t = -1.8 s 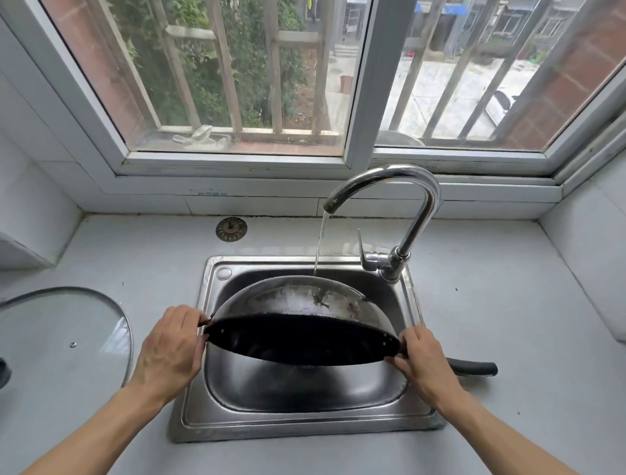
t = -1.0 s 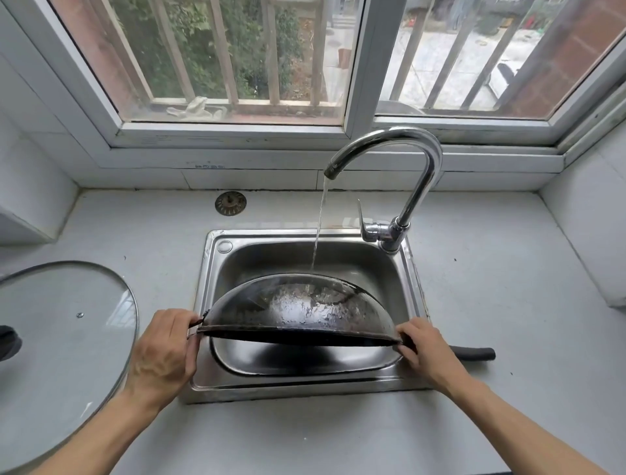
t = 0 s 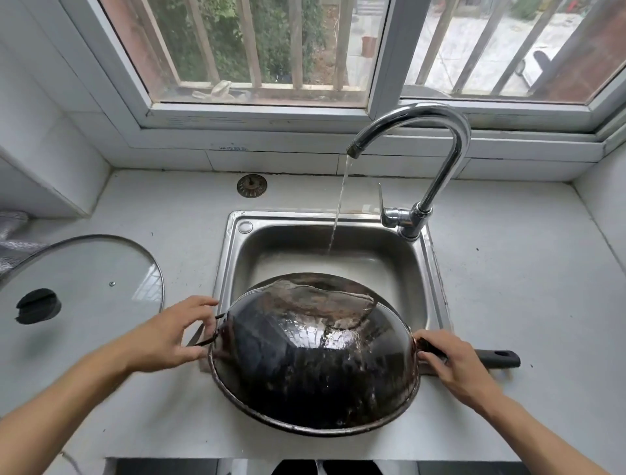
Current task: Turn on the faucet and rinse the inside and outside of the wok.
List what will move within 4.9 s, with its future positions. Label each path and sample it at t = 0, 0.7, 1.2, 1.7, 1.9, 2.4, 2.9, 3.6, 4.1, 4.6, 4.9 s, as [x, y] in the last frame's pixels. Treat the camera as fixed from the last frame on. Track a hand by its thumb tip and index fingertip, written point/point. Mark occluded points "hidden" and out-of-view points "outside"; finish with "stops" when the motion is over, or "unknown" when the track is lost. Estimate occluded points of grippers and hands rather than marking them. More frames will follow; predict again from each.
black wok with long handle: [314, 353] [313, 364] [316, 359] [310, 297] [307, 282] [306, 261] [319, 257] [331, 246] [344, 245] [358, 243] [360, 241]
left hand: [208, 353]/[212, 331] [204, 368]/[231, 323] [200, 367]/[224, 322] [199, 313]/[218, 251] [189, 307]/[207, 245] [199, 268]/[200, 224] [231, 254]/[228, 222] [237, 248]/[245, 209] [250, 243]/[264, 200] [262, 228]/[279, 193] [267, 227]/[283, 191]
right hand: [421, 357]/[413, 347] [424, 363]/[415, 341] [428, 346]/[429, 340] [434, 311]/[433, 293] [433, 297]/[432, 281] [431, 284]/[427, 269] [433, 284]/[431, 267] [434, 273]/[433, 258] [444, 284]/[444, 265] [452, 291]/[456, 273] [454, 292]/[457, 274]

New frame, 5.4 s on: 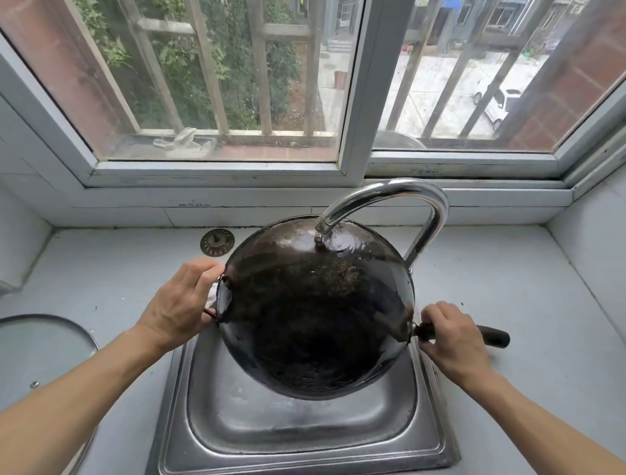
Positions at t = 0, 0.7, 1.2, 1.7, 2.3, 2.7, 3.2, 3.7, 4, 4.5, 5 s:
black wok with long handle: [316, 308] [265, 308] [271, 311] [289, 316] [314, 331] [318, 345] [301, 382] [291, 378] [288, 368] [290, 375] [291, 374]
left hand: [214, 310]/[221, 265] [149, 349]/[154, 291] [156, 354]/[161, 296] [173, 356]/[182, 295] [195, 356]/[208, 296] [192, 343]/[208, 303] [158, 374]/[163, 349] [131, 376]/[156, 377] [127, 369]/[161, 366] [135, 384]/[166, 382] [164, 382]/[178, 376]
right hand: [429, 344]/[429, 327] [383, 313]/[385, 300] [389, 312]/[391, 302] [409, 325]/[412, 317] [439, 361]/[437, 344] [442, 378]/[436, 369] [443, 377]/[444, 368] [419, 364]/[418, 350] [416, 363]/[404, 349] [415, 373]/[401, 356] [397, 364]/[393, 352]

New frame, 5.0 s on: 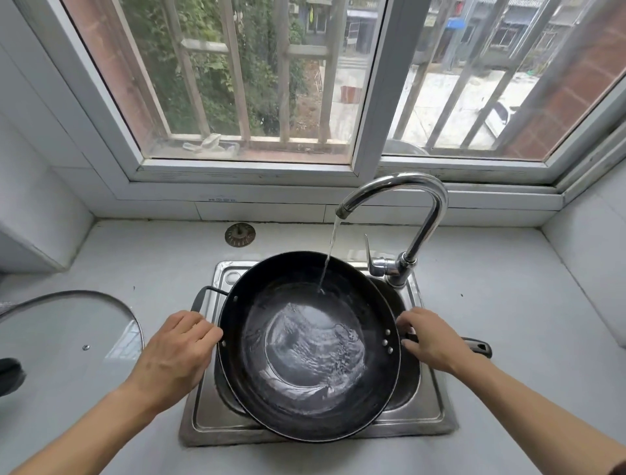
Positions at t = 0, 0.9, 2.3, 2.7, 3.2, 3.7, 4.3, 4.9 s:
black wok with long handle: [309, 345] [311, 341] [309, 344] [308, 344] [307, 343] [300, 299] stops
chrome faucet lever: [370, 258] [370, 241] [375, 248] [375, 248] [375, 248] [375, 248] [375, 248] hidden
left hand: [201, 344]/[213, 340] [212, 330]/[211, 319] [208, 338]/[238, 278] [203, 338]/[245, 279] [199, 343]/[237, 280] [173, 322]/[203, 266] [187, 318]/[205, 275] [176, 315]/[182, 280]
right hand: [402, 341]/[399, 331] [358, 260]/[366, 238] [414, 351]/[397, 315] [417, 347]/[393, 310] [418, 344]/[396, 317] [415, 321]/[395, 283] [405, 332]/[393, 302] [427, 334]/[421, 317]

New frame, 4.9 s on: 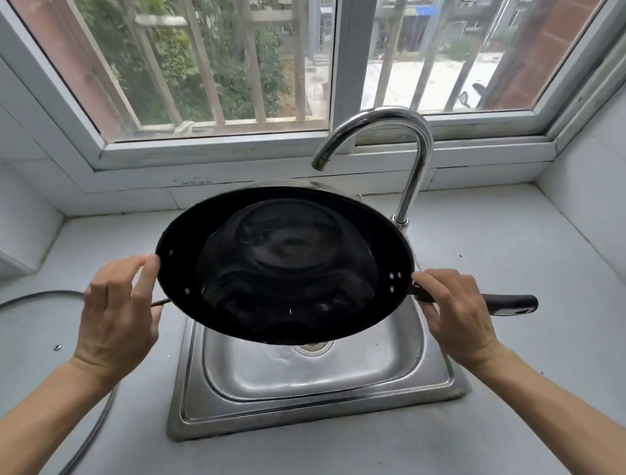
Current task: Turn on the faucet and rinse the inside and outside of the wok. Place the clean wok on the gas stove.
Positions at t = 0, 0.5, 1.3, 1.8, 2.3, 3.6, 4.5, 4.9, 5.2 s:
black wok with long handle: [285, 264] [281, 239] [263, 251] [255, 272] [290, 339] outside outside outside outside
left hand: [146, 296]/[146, 252] [114, 277]/[105, 226] [92, 290]/[89, 232] [89, 339]/[81, 255] [62, 439]/[77, 296] outside outside outside outside
right hand: [426, 290]/[416, 270] [446, 267]/[441, 247] [428, 275]/[418, 244] [443, 282]/[423, 241] [515, 298]/[482, 237] unknown

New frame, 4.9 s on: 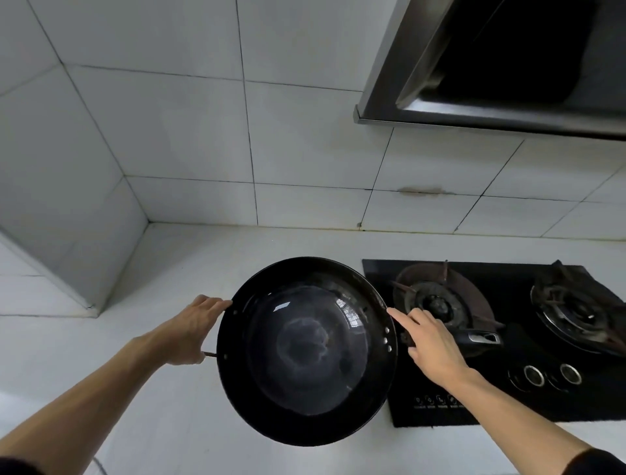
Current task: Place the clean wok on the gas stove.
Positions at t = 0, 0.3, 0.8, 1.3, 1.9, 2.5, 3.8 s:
black wok with long handle: [307, 350] [312, 340] [312, 321] [315, 315] [323, 310] [332, 315] [322, 308]
left hand: [202, 352]/[233, 298] [213, 341]/[243, 290] [213, 310]/[240, 280] [255, 309]/[254, 299] [306, 355]/[301, 338] [309, 400]/[310, 368] [293, 380]/[296, 344]
right hand: [411, 351]/[391, 307] [411, 339]/[392, 298] [405, 338]/[393, 296] [397, 360]/[399, 314] [371, 397]/[388, 348] [353, 433]/[360, 404] [328, 419]/[341, 389]

